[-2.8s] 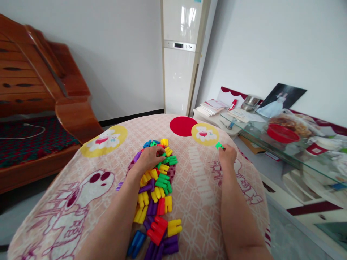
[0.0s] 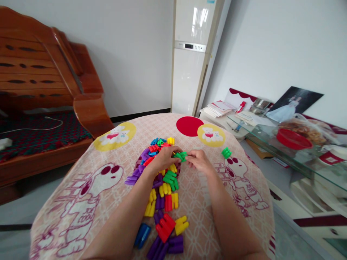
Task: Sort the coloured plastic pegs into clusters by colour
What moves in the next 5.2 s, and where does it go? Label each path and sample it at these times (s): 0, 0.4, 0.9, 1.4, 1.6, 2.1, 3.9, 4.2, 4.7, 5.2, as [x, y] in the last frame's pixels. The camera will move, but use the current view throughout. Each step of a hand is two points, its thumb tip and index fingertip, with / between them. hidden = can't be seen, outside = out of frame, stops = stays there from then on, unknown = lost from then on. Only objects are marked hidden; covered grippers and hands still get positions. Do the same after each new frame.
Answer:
green plastic peg: [181, 155] [223, 152] [222, 154] [226, 155] stops
green plastic peg: hidden hidden hidden hidden hidden hidden [167, 158] [179, 154] [219, 153] [235, 162]
left hand: [179, 160]/[182, 155] [177, 155]/[181, 152] [179, 156]/[181, 152] [160, 148]/[164, 142] [160, 150]/[163, 144] [162, 157]/[165, 156] [163, 157]/[166, 156] [178, 152]/[178, 150] stops
right hand: [187, 158]/[186, 160] [225, 152]/[224, 152] [223, 149]/[224, 150] [213, 147]/[211, 148] [204, 149]/[202, 149] [186, 158]/[182, 157] [233, 156]/[233, 156] [196, 150]/[194, 151] [220, 151]/[219, 153] [239, 160]/[238, 161]

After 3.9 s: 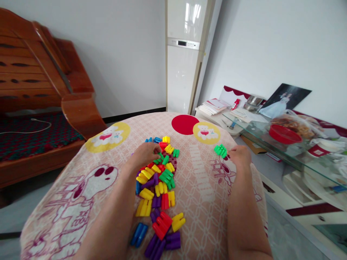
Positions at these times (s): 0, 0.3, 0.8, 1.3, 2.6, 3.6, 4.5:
green plastic peg: [162, 157] [174, 153] [214, 150] [229, 158] [224, 159] [214, 152] hidden
green plastic peg: [165, 160] [165, 160] [165, 160] [165, 160] [165, 160] hidden [204, 149]
left hand: [159, 156]/[161, 155] [173, 151]/[173, 148] [174, 149]/[174, 146] [174, 150]/[173, 147] [172, 150]/[173, 148] [166, 158]/[167, 156] [178, 154]/[178, 153]
right hand: [228, 152]/[227, 153] [191, 148]/[189, 149] [215, 148]/[214, 150] [233, 156]/[232, 157] [228, 160]/[226, 158] [212, 146]/[213, 147] [204, 146]/[205, 149]

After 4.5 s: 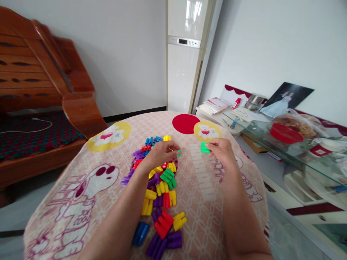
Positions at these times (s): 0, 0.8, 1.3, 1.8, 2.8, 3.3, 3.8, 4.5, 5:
green plastic peg: [205, 148] [222, 155] [223, 155] [224, 155] [224, 155] hidden hidden hidden hidden
green plastic peg: hidden [155, 150] [163, 150] [183, 157] [231, 154] [228, 155] hidden hidden hidden
green plastic peg: [168, 176] [168, 176] [168, 176] [168, 176] [168, 176] [168, 176] [168, 176] [167, 175] [169, 168]
left hand: [179, 153]/[179, 153] [154, 143]/[156, 141] [163, 151]/[165, 147] [181, 155]/[185, 143] [179, 151]/[182, 144] [178, 150]/[181, 145] [178, 150]/[181, 145] [157, 143]/[158, 138] [159, 143]/[160, 139]
right hand: [205, 145]/[206, 148] [224, 147]/[226, 153] [201, 146]/[202, 152] [182, 152]/[184, 157] [236, 151]/[234, 153] [233, 151]/[231, 156] [224, 153]/[223, 156] [168, 179]/[169, 173] [174, 166]/[171, 165]

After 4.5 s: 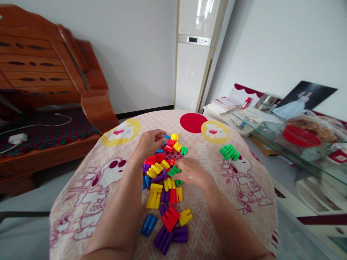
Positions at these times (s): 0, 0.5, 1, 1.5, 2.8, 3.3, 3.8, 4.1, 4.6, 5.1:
green plastic peg: [174, 171] [177, 165] [234, 160] hidden hidden hidden hidden hidden hidden hidden
green plastic peg: [184, 150] [184, 150] [184, 150] [184, 150] [197, 158] [237, 160] stops
green plastic peg: [179, 182] [179, 182] [179, 182] [179, 182] [179, 182] [179, 182] [179, 182] [179, 182] [177, 171] [226, 157]
right hand: [175, 176]/[176, 170] [182, 163]/[178, 162] [237, 155]/[235, 157] unknown

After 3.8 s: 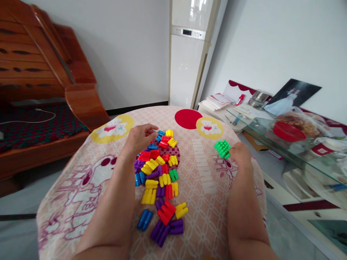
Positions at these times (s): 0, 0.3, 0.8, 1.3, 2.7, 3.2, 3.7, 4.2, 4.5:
green plastic peg: [173, 175] [173, 175] [173, 167] [221, 152] hidden hidden hidden hidden hidden
left hand: [158, 134]/[158, 130] [156, 134]/[157, 129] [156, 134]/[156, 129] [156, 134]/[157, 129] [133, 133]/[134, 129] [144, 147]/[144, 142] [137, 145]/[139, 142] [147, 144]/[149, 140] [171, 154]/[173, 149]
right hand: [234, 151]/[233, 152] [204, 151]/[203, 154] [177, 166]/[175, 166] [221, 146]/[220, 149] [160, 171]/[155, 171] [176, 155]/[172, 157] [183, 158]/[182, 162] [195, 162]/[194, 166] [194, 160]/[194, 165]

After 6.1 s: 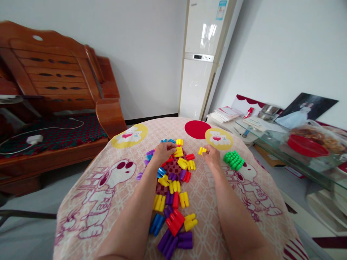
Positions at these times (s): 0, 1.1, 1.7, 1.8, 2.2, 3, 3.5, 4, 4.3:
yellow plastic peg: [182, 163] [182, 163] [182, 163] [182, 163] [178, 167] [188, 159] [203, 159] [203, 156] [202, 153]
yellow plastic peg: [178, 152] [181, 154] [180, 162] stops
right hand: [204, 152]/[202, 148] [185, 153]/[182, 150] [182, 163]/[185, 164] [183, 163]/[184, 162] [176, 171]/[181, 165] [186, 161]/[185, 159] [205, 160]/[204, 157] [207, 157]/[208, 160] [206, 153]/[207, 154]

